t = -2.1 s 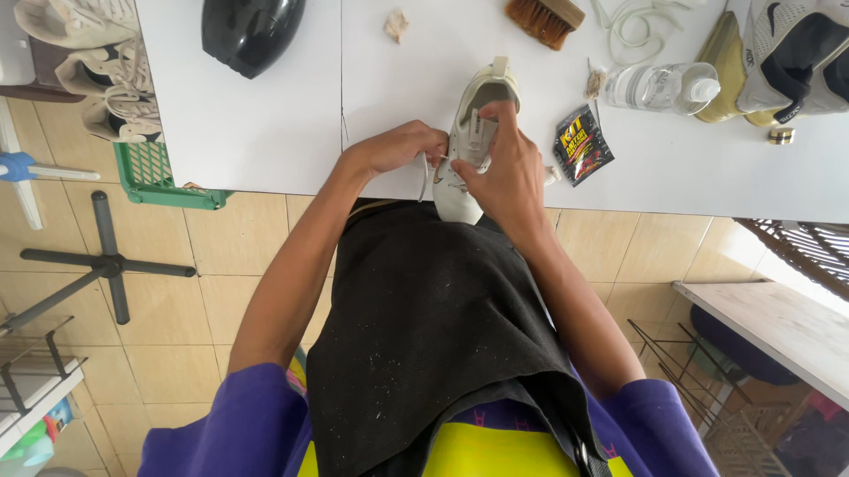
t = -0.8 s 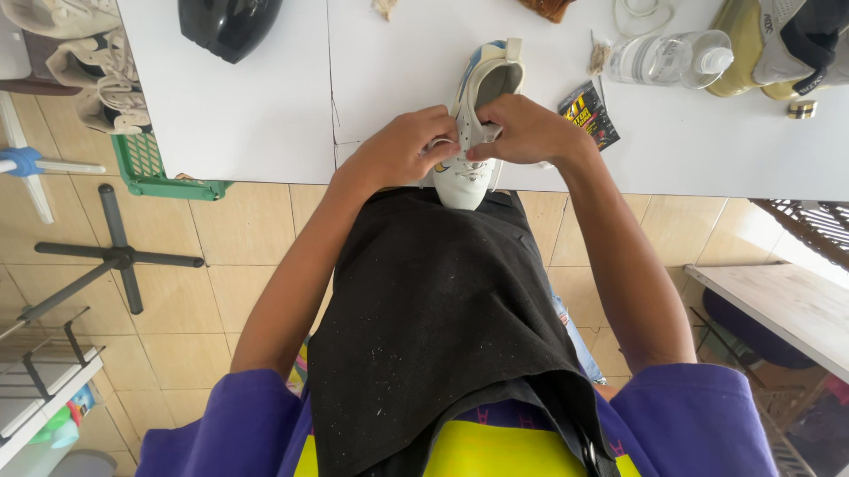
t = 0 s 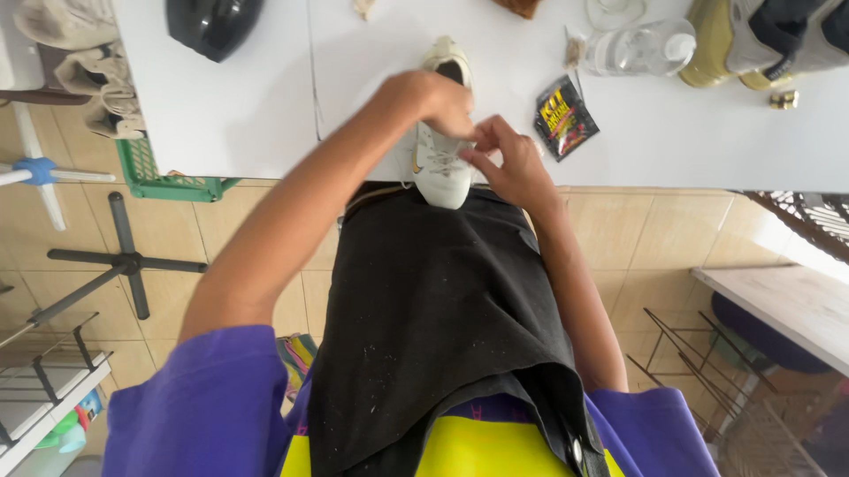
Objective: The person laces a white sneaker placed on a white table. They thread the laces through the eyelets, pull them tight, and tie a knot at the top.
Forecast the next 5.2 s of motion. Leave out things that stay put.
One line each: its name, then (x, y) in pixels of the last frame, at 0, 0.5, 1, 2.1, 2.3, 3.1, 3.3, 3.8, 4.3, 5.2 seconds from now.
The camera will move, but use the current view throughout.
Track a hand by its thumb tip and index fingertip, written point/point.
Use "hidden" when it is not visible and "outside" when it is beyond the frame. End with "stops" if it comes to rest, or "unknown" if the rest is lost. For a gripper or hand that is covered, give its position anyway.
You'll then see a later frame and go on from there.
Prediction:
white sneaker with gold swoosh: (444, 130) (438, 127) (442, 112) (457, 189) (464, 224) (464, 224) (464, 224) (443, 127) (451, 138) (448, 118)
white shoelace: (452, 158) (451, 157) (456, 141) (740, 297) (590, 439) (476, 255) (455, 152) (452, 134) (460, 145) (460, 140)
left hand: (479, 138)/(452, 125) (478, 134)/(453, 126) (484, 133)/(443, 103) (429, 172)/(516, 431) (800, 17)/outside (600, 78)/(591, 31) (468, 110)/(476, 49) (495, 107)/(438, 101) (486, 113)/(433, 110) (481, 121)/(442, 105)
right hand: (463, 154)/(481, 143) (464, 157)/(480, 161) (467, 143)/(474, 145) (754, 194)/(720, 217) outside outside (563, 81)/(561, 41) (460, 134)/(461, 130) (472, 150)/(476, 144) (474, 136)/(472, 134)

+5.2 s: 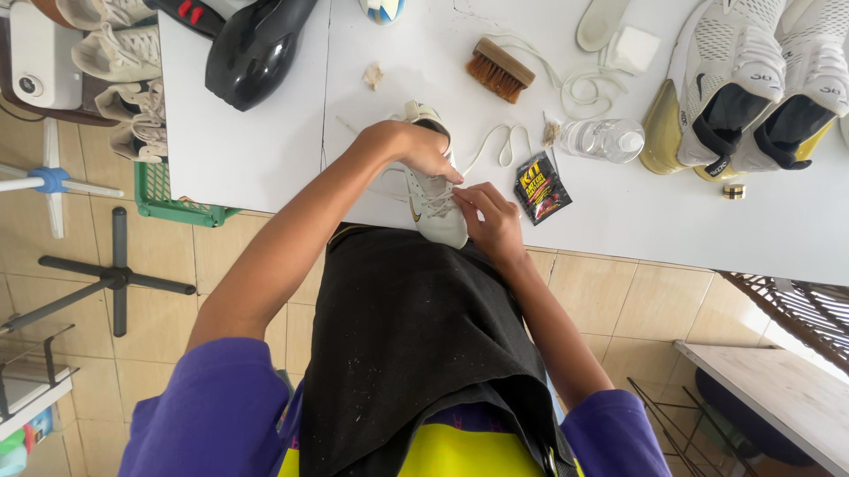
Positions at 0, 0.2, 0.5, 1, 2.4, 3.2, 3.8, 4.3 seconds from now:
white sneaker with gold swoosh: (432, 179) (435, 180) (426, 187) (437, 135) (439, 109) (437, 177) stops
white shoelace: (444, 197) (450, 195) (446, 202) (448, 139) (448, 116) (438, 199) (434, 173) (417, 199)
left hand: (462, 184)/(432, 166) (476, 179)/(435, 156) (459, 177)/(422, 173) (418, 118)/(418, 147) (412, 93)/(408, 110) (480, 186)/(444, 179) (413, 177)/(406, 169) (328, 195)/(327, 213)
right hand: (457, 195)/(455, 193) (463, 192)/(463, 191) (461, 193)/(465, 190) (440, 150)/(447, 152) (444, 146)/(450, 158) (475, 198)/(481, 167) (468, 160)/(461, 167) (472, 192)/(464, 202)

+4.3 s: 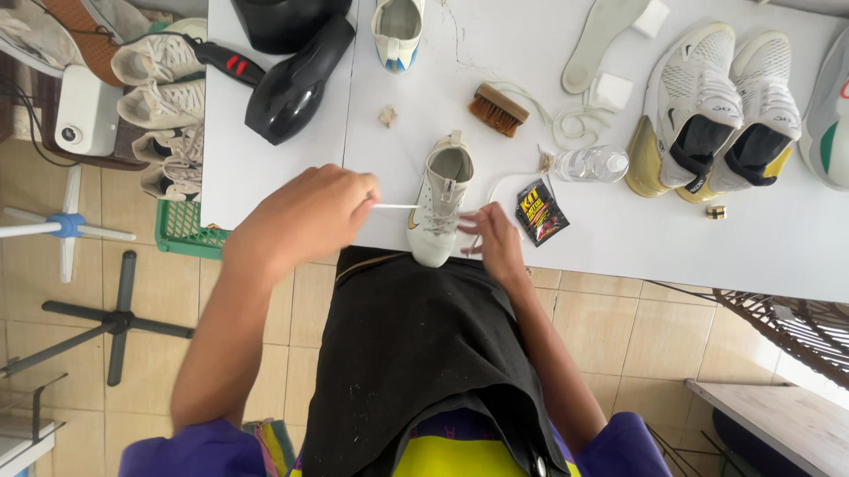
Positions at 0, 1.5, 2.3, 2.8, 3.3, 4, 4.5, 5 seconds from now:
white shoelace: (432, 211) (500, 303) (506, 305) (472, 241) (455, 221) (459, 215) (453, 214) (448, 212)
left hand: (358, 201)/(356, 219) (618, 121)/(613, 108) (628, 121)/(623, 113) (377, 70)/(362, 77) (472, 187)/(467, 166) (474, 198)/(442, 197) (475, 197)/(448, 199) (476, 198)/(453, 202)
right hand: (479, 211)/(472, 221) (726, 103)/(719, 103) (729, 88)/(734, 93) (578, 128)/(583, 129) (454, 229)/(455, 225) (461, 229)/(467, 229) (453, 223)/(453, 231) (442, 228)/(446, 228)

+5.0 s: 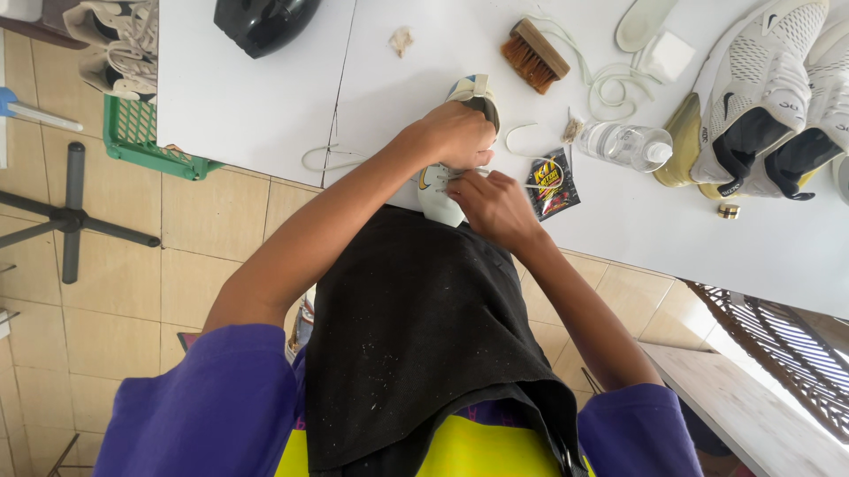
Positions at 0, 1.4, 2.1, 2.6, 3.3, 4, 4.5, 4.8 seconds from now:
white sneaker with gold swoosh: (455, 154) (457, 158) (458, 170) (459, 174) (469, 108) (465, 96) (477, 87) (474, 80)
white shoelace: (459, 175) (464, 179) (473, 182) (476, 183) (492, 111) (487, 101) (486, 92) (477, 94)
left hand: (488, 154)/(461, 155) (503, 159)/(481, 143) (497, 172)/(462, 155) (493, 167)/(462, 154) (465, 87)/(456, 129) (460, 79)/(456, 115) (459, 53)/(421, 83) (452, 43)/(440, 71)
right hand: (449, 190)/(452, 190) (469, 184)/(470, 185) (481, 187)/(484, 187) (490, 182)/(492, 182) (485, 121)/(491, 121) (473, 114)/(485, 127) (468, 116)/(487, 134) (462, 148)/(464, 165)

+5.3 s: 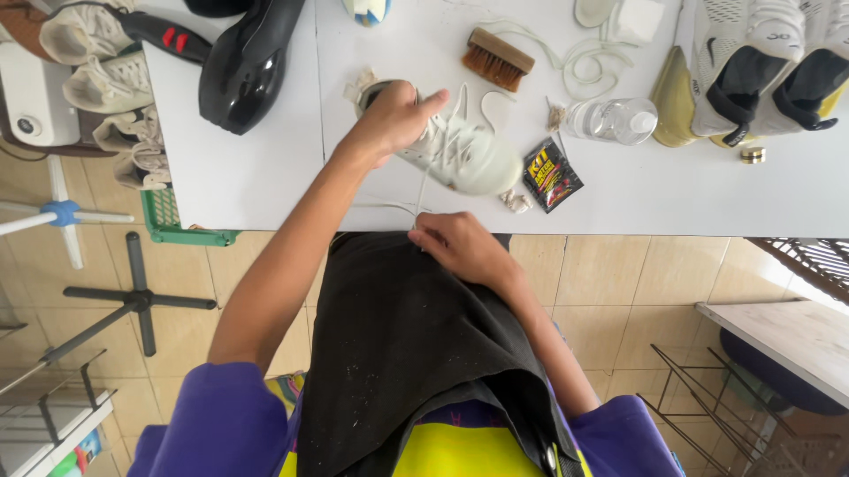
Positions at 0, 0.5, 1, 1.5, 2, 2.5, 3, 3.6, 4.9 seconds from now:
white sneaker with gold swoosh: (443, 136) (430, 166) stops
white shoelace: (435, 154) (437, 181) (430, 183) (433, 230) (444, 383) (447, 383) (444, 292) (433, 188) (439, 195)
left hand: (444, 93)/(399, 107) (465, 146)/(467, 114) (389, 168)/(385, 180) (361, 261)/(370, 333) (567, 278)/(584, 296) (643, 259)/(654, 274) (512, 85)/(487, 56) (424, 192)/(422, 190) (469, 169)/(448, 151)
right hand: (411, 234)/(435, 246) (449, 190)/(465, 164) (486, 200)/(485, 200) (614, 265)/(565, 275) (674, 262)/(756, 260) outside/(812, 208) (777, 98)/(753, 124) (436, 157)/(435, 136) (434, 208)/(439, 203)

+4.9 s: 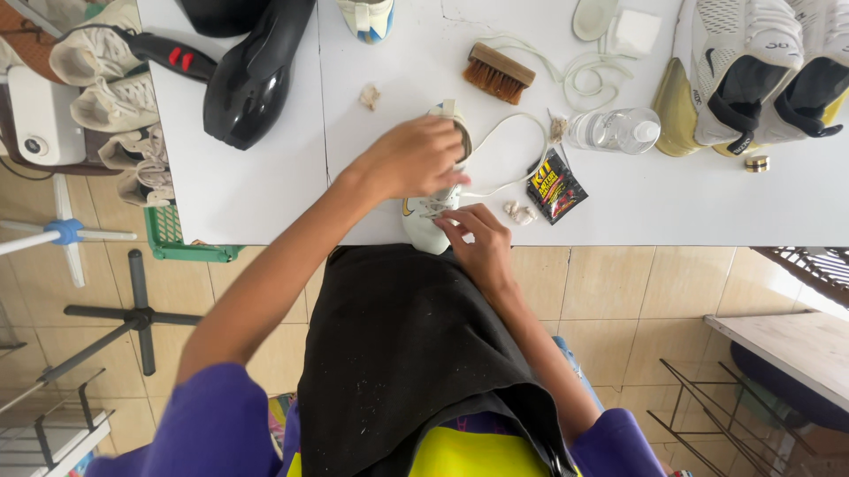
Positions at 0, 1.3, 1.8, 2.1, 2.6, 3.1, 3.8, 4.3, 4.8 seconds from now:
white sneaker with gold swoosh: (435, 182) (441, 189) (439, 191) (439, 190) (450, 201) (442, 170) (438, 170) stops
white shoelace: (443, 207) (447, 208) (440, 210) (447, 206) (448, 226) (468, 174) (460, 175) (457, 161) (459, 163)
left hand: (473, 180)/(451, 163) (468, 189)/(437, 187) (466, 189)/(440, 190) (467, 191)/(444, 191) (465, 212)/(446, 207) (452, 166)/(427, 185) (445, 159)/(421, 185) (457, 164)/(429, 161) (447, 150)/(434, 163)
right hand: (438, 220)/(443, 214) (447, 220)/(446, 223) (432, 226)/(440, 229) (432, 221)/(437, 227) (441, 218)/(446, 213) (473, 190)/(476, 184) (449, 190)/(473, 195) (463, 182)/(473, 183) (465, 179)/(474, 179)

